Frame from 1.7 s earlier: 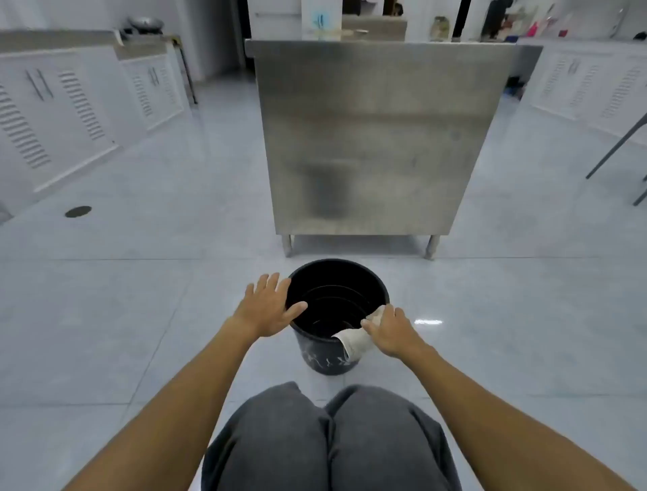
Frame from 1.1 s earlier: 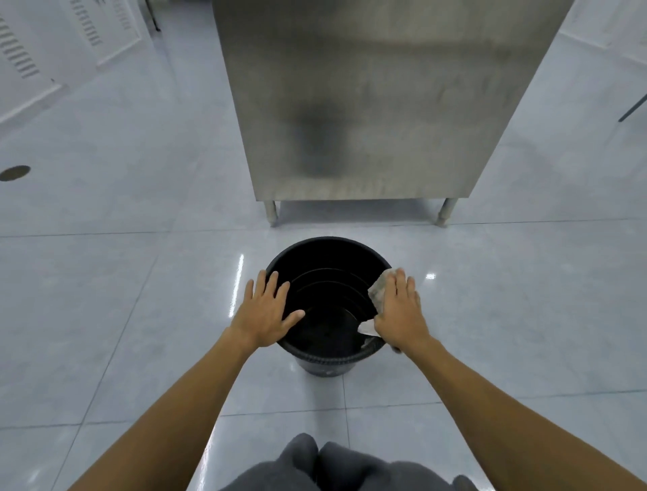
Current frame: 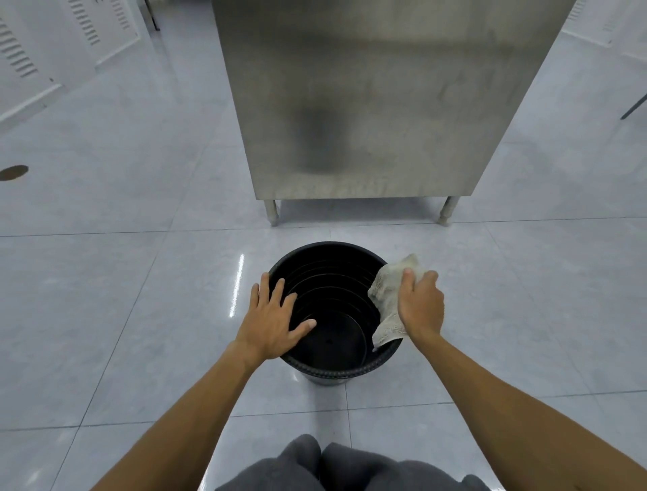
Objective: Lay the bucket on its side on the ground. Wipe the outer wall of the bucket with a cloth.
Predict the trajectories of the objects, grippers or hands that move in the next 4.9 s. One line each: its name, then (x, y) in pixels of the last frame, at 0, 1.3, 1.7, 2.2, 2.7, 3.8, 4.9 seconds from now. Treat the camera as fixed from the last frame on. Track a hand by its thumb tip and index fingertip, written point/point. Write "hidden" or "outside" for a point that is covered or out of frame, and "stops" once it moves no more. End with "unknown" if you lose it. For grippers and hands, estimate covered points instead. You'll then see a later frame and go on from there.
black plastic bucket: (331, 312) (364, 359) (363, 369) (352, 375) (352, 372) (354, 360) (354, 360)
pale green cloth: (390, 299) (447, 361) (433, 361) (415, 363) (398, 361) (374, 365) (378, 321)
left hand: (315, 320)/(291, 295) (332, 307)/(325, 347) (330, 317)/(332, 353) (310, 323)/(318, 354) (309, 322)/(312, 354) (311, 296)/(321, 325) (334, 385)/(323, 297)
right hand: (412, 270)/(416, 284) (452, 320)/(458, 333) (391, 326)/(397, 333) (368, 333)/(362, 336) (384, 345)/(384, 325) (325, 367)/(340, 330) (340, 292)/(339, 283)

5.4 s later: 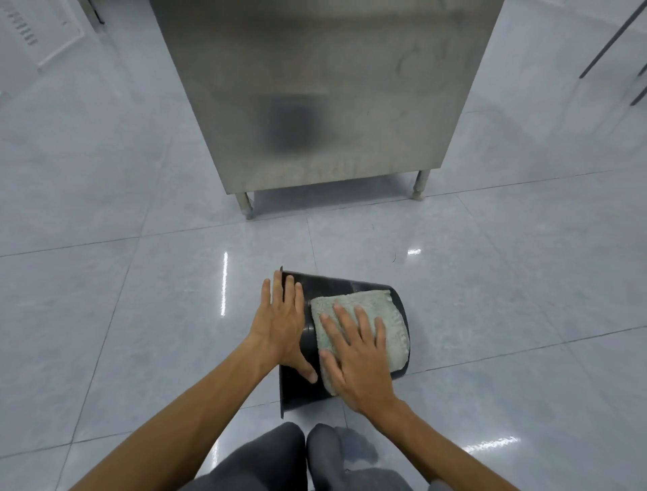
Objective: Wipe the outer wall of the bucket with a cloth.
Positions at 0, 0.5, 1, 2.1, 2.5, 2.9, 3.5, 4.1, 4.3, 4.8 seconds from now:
black plastic bucket: (342, 337) (343, 343) (335, 333) (332, 347) (329, 340) (324, 340) (323, 343) (323, 338) (326, 344) (331, 342)
pale green cloth: (362, 335) (377, 305) (363, 292) (339, 298) (338, 292) (358, 306) (363, 316) (366, 330) (369, 316) (362, 302)
left hand: (320, 372)/(296, 280) (326, 388)/(300, 297) (320, 356)/(294, 279) (324, 376)/(297, 296) (310, 385)/(295, 287) (294, 366)/(300, 275) (292, 370)/(300, 277) (294, 362)/(300, 273) (295, 371)/(301, 277) (306, 403)/(304, 304)
right hand: (324, 348)/(327, 313) (347, 279)/(345, 289) (331, 273)/(332, 277) (313, 281)/(326, 292) (314, 274)/(322, 290) (322, 298)/(328, 281) (321, 299)/(334, 285) (326, 334)/(338, 307) (330, 298)/(341, 287) (333, 277)/(336, 289)

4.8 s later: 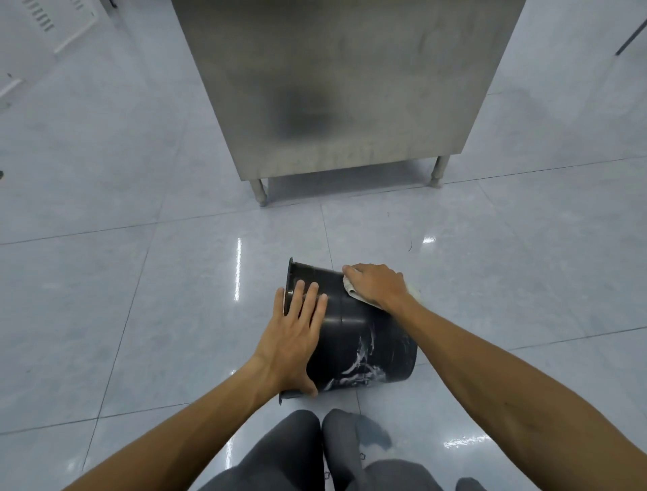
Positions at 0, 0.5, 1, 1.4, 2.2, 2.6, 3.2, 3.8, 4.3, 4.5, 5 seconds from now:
black plastic bucket: (347, 330) (344, 319) (344, 317) (343, 316) (342, 317) (344, 320) (346, 325) (342, 313) (344, 322) (342, 324) (336, 310)
pale green cloth: (378, 291) (381, 294) (379, 306) (377, 305) (377, 324) (377, 311) (379, 300) (384, 306) (380, 290) (377, 294) (369, 316)
left hand: (321, 389)/(320, 292) (316, 361)/(316, 267) (319, 357)/(315, 265) (320, 354)/(315, 263) (319, 356)/(315, 266) (319, 359)/(314, 269) (321, 370)/(316, 279) (313, 340)/(323, 256) (330, 367)/(323, 277) (321, 385)/(315, 289) (310, 344)/(313, 258)
right hand: (349, 265)/(352, 278) (346, 292)/(351, 272) (340, 279)/(349, 263) (336, 284)/(345, 262) (341, 318)/(348, 287) (342, 293)/(349, 269) (338, 268)/(346, 276) (350, 287)/(351, 269) (343, 259)/(346, 277) (342, 263)/(349, 282) (336, 313)/(334, 285)

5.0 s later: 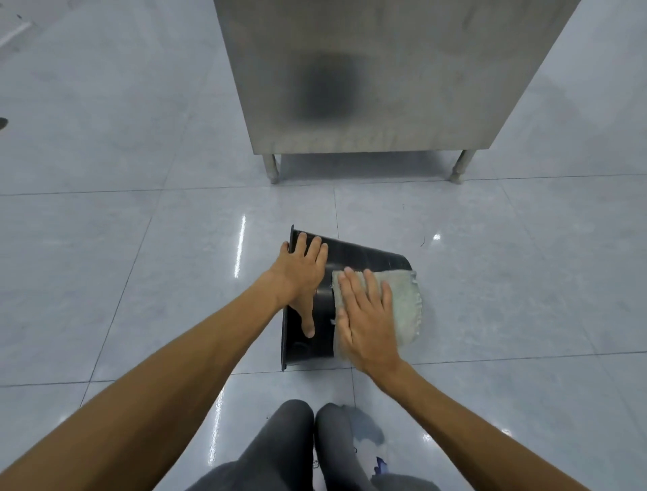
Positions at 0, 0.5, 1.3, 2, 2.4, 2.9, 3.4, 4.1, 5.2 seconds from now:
pale green cloth: (378, 311) (374, 296) (375, 307) (380, 288) (376, 304) (378, 293) (385, 283) (375, 266) (362, 294)
left hand: (314, 332)/(325, 243) (314, 337)/(324, 246) (312, 332)/(322, 243) (313, 342)/(323, 250) (316, 338)/(324, 248) (317, 338)/(320, 245) (330, 347)/(326, 252) (335, 353)/(318, 261) (327, 341)/(312, 252)
right hand: (344, 304)/(345, 273) (336, 277)/(338, 255) (338, 290)/(343, 265) (347, 260)/(344, 251) (343, 285)/(346, 258) (344, 274)/(347, 256) (352, 244)/(350, 262) (341, 238)/(345, 258) (327, 289)/(330, 260)

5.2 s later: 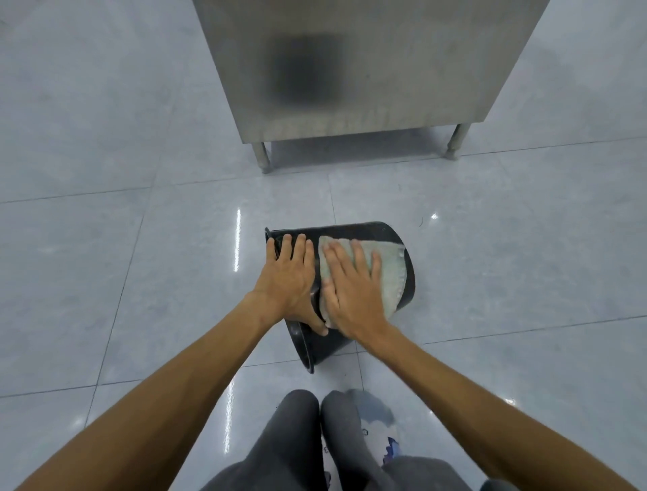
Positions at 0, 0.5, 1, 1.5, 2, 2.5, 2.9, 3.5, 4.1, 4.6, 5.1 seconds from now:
black plastic bucket: (339, 289) (340, 293) (340, 290) (344, 295) (342, 291) (339, 277) (335, 278) (332, 311) stops
pale green cloth: (364, 279) (364, 265) (378, 262) (382, 282) (377, 258) (372, 272) (369, 247) (360, 272) (375, 282) stops
left hand: (331, 328)/(310, 240) (332, 336)/(310, 244) (330, 331)/(311, 240) (314, 326)/(318, 240) (325, 344)/(316, 254) (317, 314)/(311, 224) (326, 319)/(314, 233) (325, 353)/(298, 260) (324, 364)/(302, 269) (327, 368)/(302, 274) (324, 351)/(297, 259)
right hand: (328, 276)/(329, 247) (323, 256)/(321, 233) (340, 237)/(337, 224) (346, 268)/(345, 243) (338, 228)/(333, 240) (338, 266)/(340, 236) (331, 216)/(326, 225) (318, 246)/(318, 258) (338, 250)/(335, 254) (342, 248)/(341, 260) (345, 261)/(338, 253)

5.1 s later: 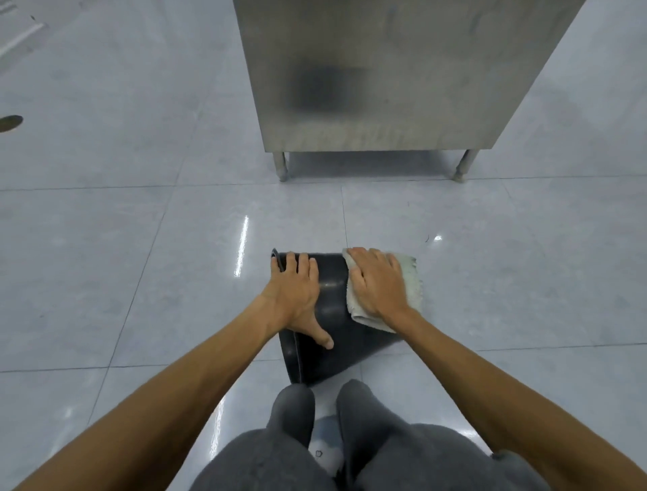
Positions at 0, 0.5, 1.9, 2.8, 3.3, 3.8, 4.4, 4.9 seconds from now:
black plastic bucket: (340, 312) (337, 315) (344, 325) (342, 313) (340, 311) stops
pale green cloth: (384, 291) (383, 292) (395, 305) (383, 284) (386, 287) (364, 295) (370, 293) (375, 293)
left hand: (333, 345)/(312, 259) (337, 349)/(310, 262) (315, 348)/(321, 269) (322, 355)/(307, 266) (320, 344)/(303, 256) (320, 339)/(303, 254) (318, 333)/(303, 250) (317, 334)/(302, 250)
right hand: (356, 264)/(349, 257) (351, 276)/(350, 258) (349, 278)/(357, 273) (345, 250)/(346, 263) (359, 264)/(350, 250) (327, 288)/(324, 259) (332, 274)/(331, 253) (332, 277)/(340, 254)

